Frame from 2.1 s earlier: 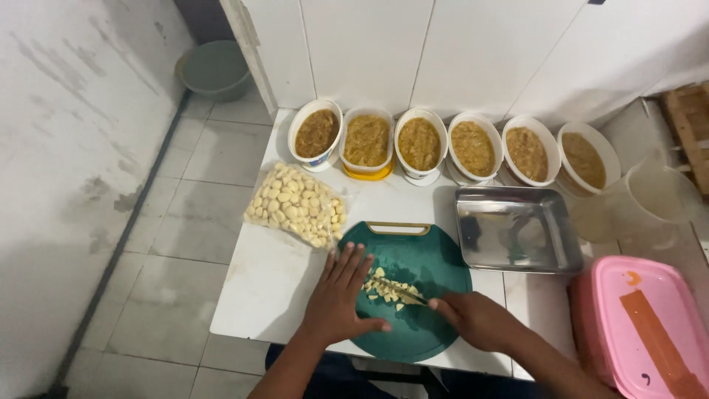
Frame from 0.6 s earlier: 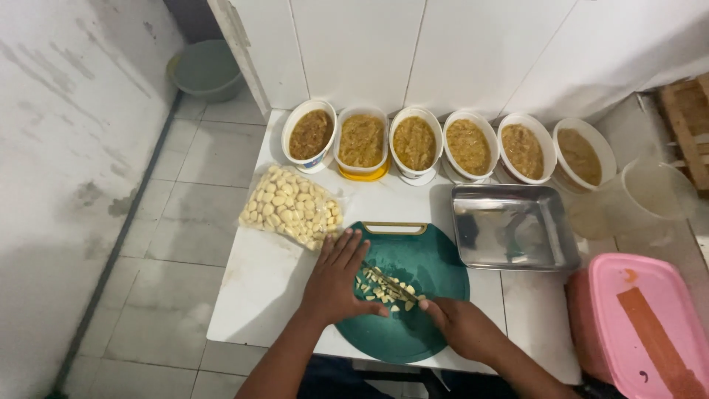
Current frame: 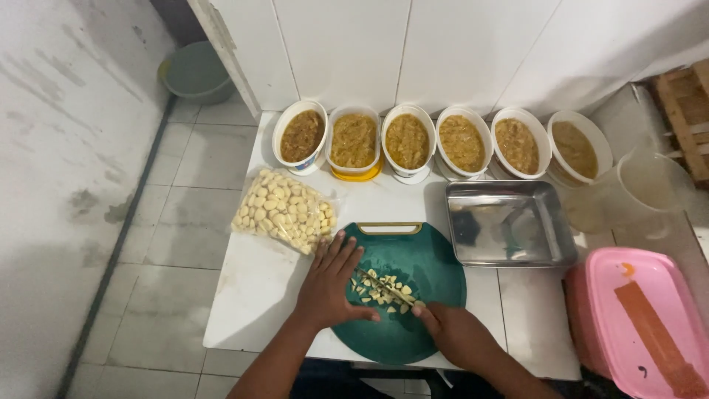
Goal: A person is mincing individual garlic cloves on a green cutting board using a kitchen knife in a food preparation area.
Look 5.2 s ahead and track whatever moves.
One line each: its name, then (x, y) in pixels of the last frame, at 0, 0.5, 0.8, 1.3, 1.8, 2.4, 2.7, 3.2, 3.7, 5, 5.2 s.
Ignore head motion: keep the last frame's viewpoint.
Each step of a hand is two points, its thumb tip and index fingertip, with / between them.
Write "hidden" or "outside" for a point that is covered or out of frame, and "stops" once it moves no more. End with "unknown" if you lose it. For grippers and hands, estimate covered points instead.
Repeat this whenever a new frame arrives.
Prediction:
left hand: (379, 320)/(362, 247) (383, 317)/(367, 248) (382, 314)/(366, 242) (379, 315)/(362, 246) (382, 307)/(368, 238) (384, 303)/(373, 237) (381, 307)/(368, 241) (387, 303)/(371, 237) (388, 313)/(370, 235) (383, 308)/(361, 238) (384, 305)/(362, 239)
right hand: (415, 306)/(417, 326) (418, 312)/(420, 329) (419, 309)/(420, 324) (414, 312)/(416, 323) (416, 301)/(414, 324) (420, 300)/(412, 313) (414, 310)/(417, 320) (421, 297)/(422, 320) (424, 301)/(425, 321) (417, 297)/(421, 322) (413, 299)/(411, 313)

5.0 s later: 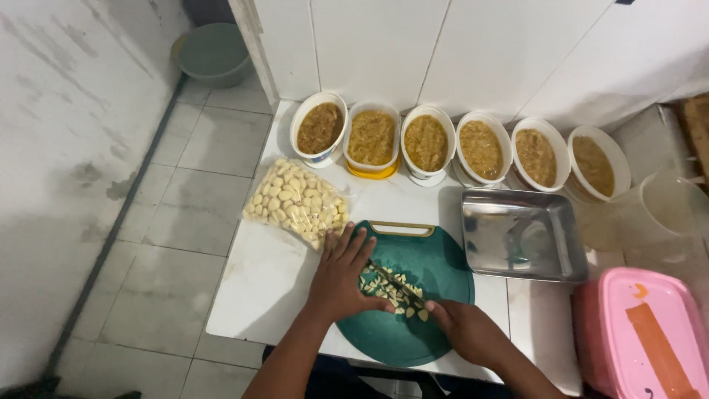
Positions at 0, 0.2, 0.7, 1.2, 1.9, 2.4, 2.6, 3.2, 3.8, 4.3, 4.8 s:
kitchen knife: (408, 292) (405, 292) (417, 289) (419, 289) (414, 293) (416, 291) (412, 295) (405, 305) (429, 288) (394, 291) (397, 297)
pile of chopped garlic: (393, 290) (393, 290) (393, 290) (393, 290) (393, 290) (393, 290) (393, 290) (396, 290) (398, 286) (380, 284) (393, 290)
left hand: (392, 309)/(375, 237) (393, 307)/(375, 238) (404, 307)/(387, 237) (402, 308)/(388, 233) (398, 312)/(385, 239) (402, 309)/(387, 239) (396, 314)/(384, 243) (386, 338)/(345, 262) (347, 280)/(345, 263) (358, 291)/(342, 259) (385, 340)/(372, 255)
right hand: (427, 301)/(428, 327) (423, 304)/(418, 316) (438, 299)/(433, 317) (442, 299)/(457, 330) (435, 303)/(430, 315) (436, 305)/(436, 322) (432, 314)/(437, 324) (429, 316)/(440, 340) (442, 316)/(439, 338) (412, 310)/(406, 340) (407, 317)/(407, 326)

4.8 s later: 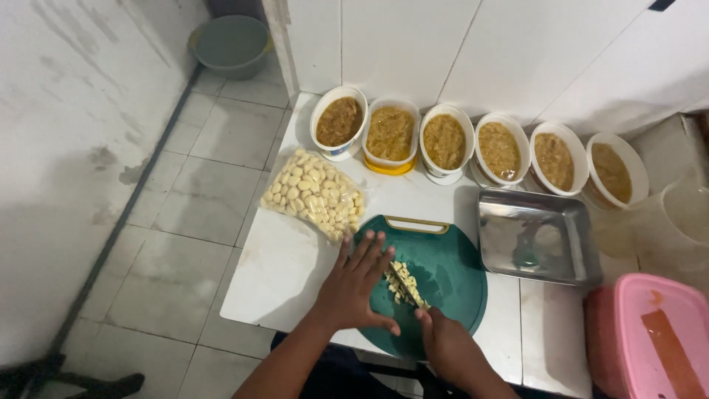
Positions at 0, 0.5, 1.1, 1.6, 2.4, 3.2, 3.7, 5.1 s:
kitchen knife: (410, 293) (407, 299) (405, 301) (410, 304) (417, 299) (427, 300) (427, 286) (432, 273)
left hand: (400, 334)/(391, 249) (393, 330)/(393, 244) (396, 328)/(399, 247) (400, 325)/(407, 251) (410, 319)/(414, 248) (424, 321)/(419, 250) (420, 308)/(412, 238) (405, 354)/(355, 279)
right hand: (420, 313)/(419, 322) (423, 319)/(416, 349) (418, 320)/(408, 338) (426, 326)/(422, 350) (431, 320)/(423, 341) (445, 318)/(437, 332) (444, 298)/(439, 323) (444, 296)/(450, 305)

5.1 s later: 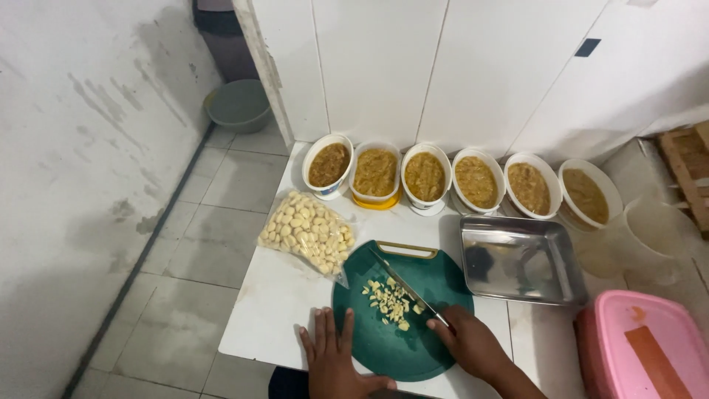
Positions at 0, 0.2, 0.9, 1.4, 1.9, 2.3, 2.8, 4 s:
kitchen knife: (419, 299) (412, 296) (415, 292) (415, 281) (422, 273) (421, 282) (401, 274) (397, 281)
pile of chopped garlic: (390, 301) (390, 301) (390, 301) (391, 272) (395, 275) stops
left hand: (398, 383)/(344, 308) (387, 370)/(345, 295) (367, 313)/(334, 278) (366, 315)/(333, 282) (366, 313)/(332, 281) (369, 321)/(338, 279) stops
right hand: (431, 321)/(439, 331) (423, 316)/(428, 325) (436, 313)/(450, 332) (435, 301)/(446, 321) (438, 294)/(437, 287) (427, 310)/(429, 299) (412, 313)/(407, 279) (412, 305)/(407, 277)

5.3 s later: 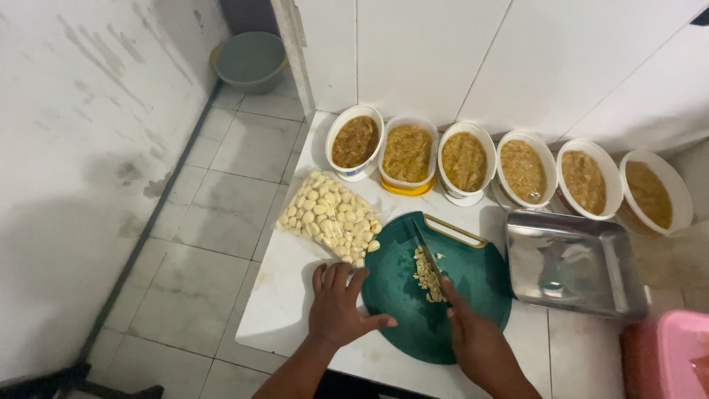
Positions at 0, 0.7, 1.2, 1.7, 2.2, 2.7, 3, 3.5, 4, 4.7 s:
left hand: (396, 324)/(365, 272) (397, 322)/(366, 272) (397, 319)/(366, 273) (376, 292)/(365, 273) (377, 295)/(365, 277) (375, 295)/(367, 278) stops
right hand: (450, 312)/(448, 276) (444, 313)/(440, 279) (448, 313)/(440, 277) (441, 313)/(435, 273) (450, 302)/(445, 264) (453, 317)/(448, 277) (454, 313)/(448, 273) (439, 324)/(432, 278) (456, 310)/(448, 269) (445, 323)/(438, 281)

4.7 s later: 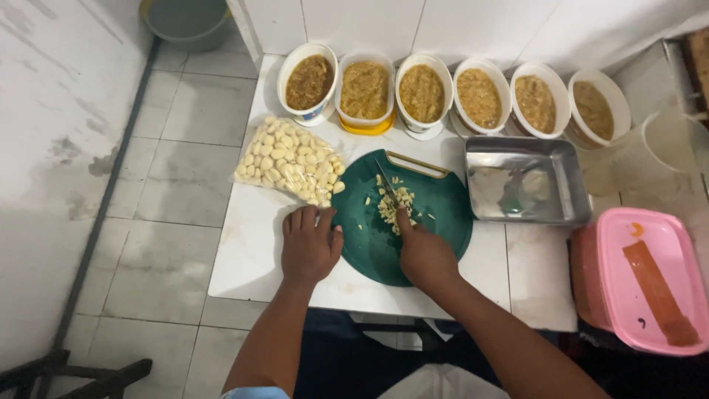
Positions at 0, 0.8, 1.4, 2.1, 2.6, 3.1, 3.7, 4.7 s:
kitchen knife: (397, 204) (411, 199) (408, 199) (395, 201) (413, 190) (407, 203) (405, 211) (397, 212)
left hand: (338, 228)/(333, 212) (334, 224)/(330, 209) (333, 224)/(330, 209) (335, 225)/(332, 210) (333, 228)/(337, 212) (333, 229)/(336, 211) (333, 229)/(336, 212) (357, 195)/(359, 166)
right hand: (410, 246)/(401, 210) (422, 232)/(422, 200) (420, 230)/(415, 197) (409, 244)/(399, 200) (424, 216)/(424, 194) (434, 221)/(418, 204) (430, 223)/(417, 214) (410, 234)/(403, 202)

